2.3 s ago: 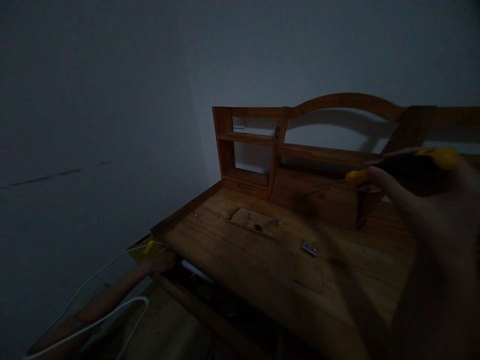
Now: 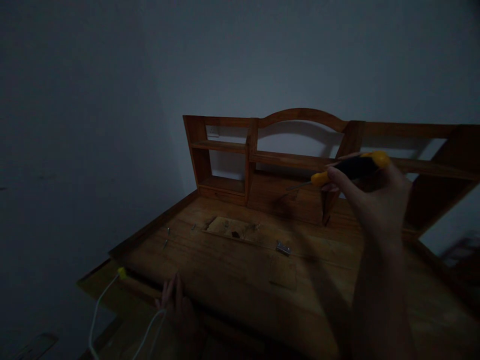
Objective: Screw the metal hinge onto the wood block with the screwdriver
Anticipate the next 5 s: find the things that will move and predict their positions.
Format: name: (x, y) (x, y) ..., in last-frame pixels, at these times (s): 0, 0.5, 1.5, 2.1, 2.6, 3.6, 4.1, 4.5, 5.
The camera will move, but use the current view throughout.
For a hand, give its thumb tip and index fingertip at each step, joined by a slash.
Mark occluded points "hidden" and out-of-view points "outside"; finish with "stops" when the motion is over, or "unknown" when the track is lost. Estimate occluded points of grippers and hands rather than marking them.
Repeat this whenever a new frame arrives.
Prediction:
yellow and black screwdriver: (341, 173) (341, 172) (302, 207) (292, 211) (290, 210) stops
wooden desk drawer: (187, 315) (190, 315) (186, 292) stops
left hand: (185, 296)/(179, 275) (188, 294)/(184, 273) (281, 253)/(282, 241) (283, 253)/(279, 244) (285, 250)/(279, 243) (285, 249)/(280, 244) unknown
right hand: (333, 171)/(346, 160) (330, 172)/(343, 161) (298, 208)/(305, 198) (289, 208)/(294, 200) (283, 207)/(291, 197) (283, 202)/(284, 191) stops

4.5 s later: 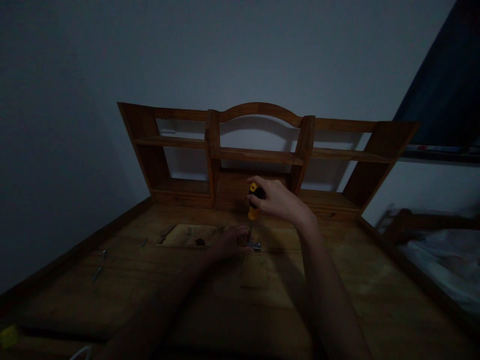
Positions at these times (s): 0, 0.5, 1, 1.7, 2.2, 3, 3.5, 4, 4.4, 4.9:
left hand: (253, 250)/(252, 240) (243, 251)/(247, 229) stops

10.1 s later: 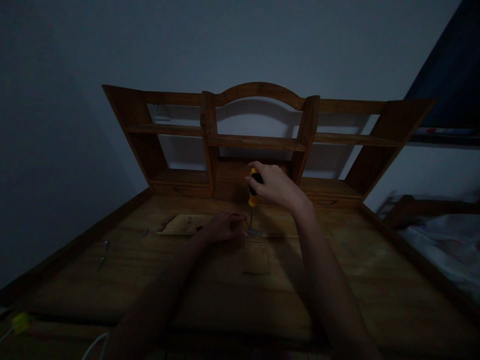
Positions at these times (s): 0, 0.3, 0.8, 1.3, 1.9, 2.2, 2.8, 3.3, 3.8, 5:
yellow and black screwdriver: (253, 196) (251, 195) (250, 193) (251, 191) (251, 192) (251, 193) (252, 193) (256, 191) (267, 167) (295, 156)
left hand: (246, 236)/(248, 218) (247, 236)/(248, 219) (246, 236)/(248, 220) (246, 235)/(248, 219) (246, 235)/(248, 220) (246, 236)/(248, 220) (246, 236)/(248, 221) (246, 233)/(247, 218) (246, 236)/(247, 219) (251, 227)/(253, 213)
right hand: (248, 179)/(249, 169) (241, 179)/(249, 172) (243, 178)/(248, 168) (246, 176)/(249, 163) (247, 175)/(250, 169) (246, 175)/(252, 167) (245, 174)/(253, 167) (250, 173)/(259, 171) (258, 154)/(269, 156) (288, 137)/(299, 138)

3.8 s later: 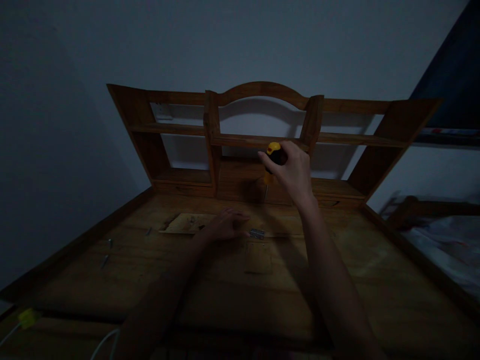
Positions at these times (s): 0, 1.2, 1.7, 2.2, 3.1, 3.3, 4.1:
yellow and black screwdriver: (271, 167) (300, 156) (336, 154) (325, 158) (307, 160) (303, 162) (275, 185)
small metal screw: (149, 231) (149, 231) hidden hidden hidden hidden (266, 225)
left hand: (248, 236)/(250, 219) (254, 227)/(255, 213) unknown
right hand: (262, 154)/(273, 156) (294, 137)/(304, 138) (335, 129)/(345, 130) (322, 134)/(333, 135) (302, 137)/(311, 139) (297, 140)/(307, 143) (271, 168)/(283, 172)

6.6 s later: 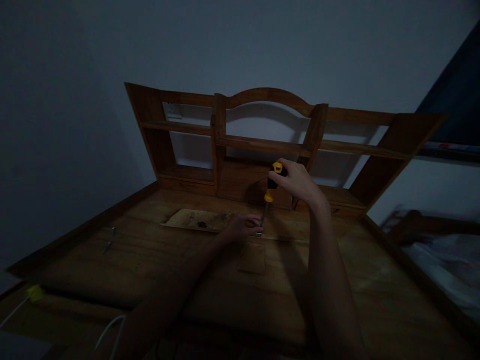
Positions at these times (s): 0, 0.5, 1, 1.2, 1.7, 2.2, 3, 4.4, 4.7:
left hand: (262, 230)/(263, 221) (263, 230)/(263, 220) (264, 229)/(264, 223) (260, 238)/(262, 217) (244, 242)/(249, 215) stops
right hand: (272, 172)/(276, 176) (267, 172)/(272, 174) (258, 172)/(269, 178) (262, 174)/(267, 172) (262, 178)/(266, 178) (262, 174)/(269, 177) (262, 175)/(266, 176) (262, 180)/(266, 178) (264, 179)/(269, 174)

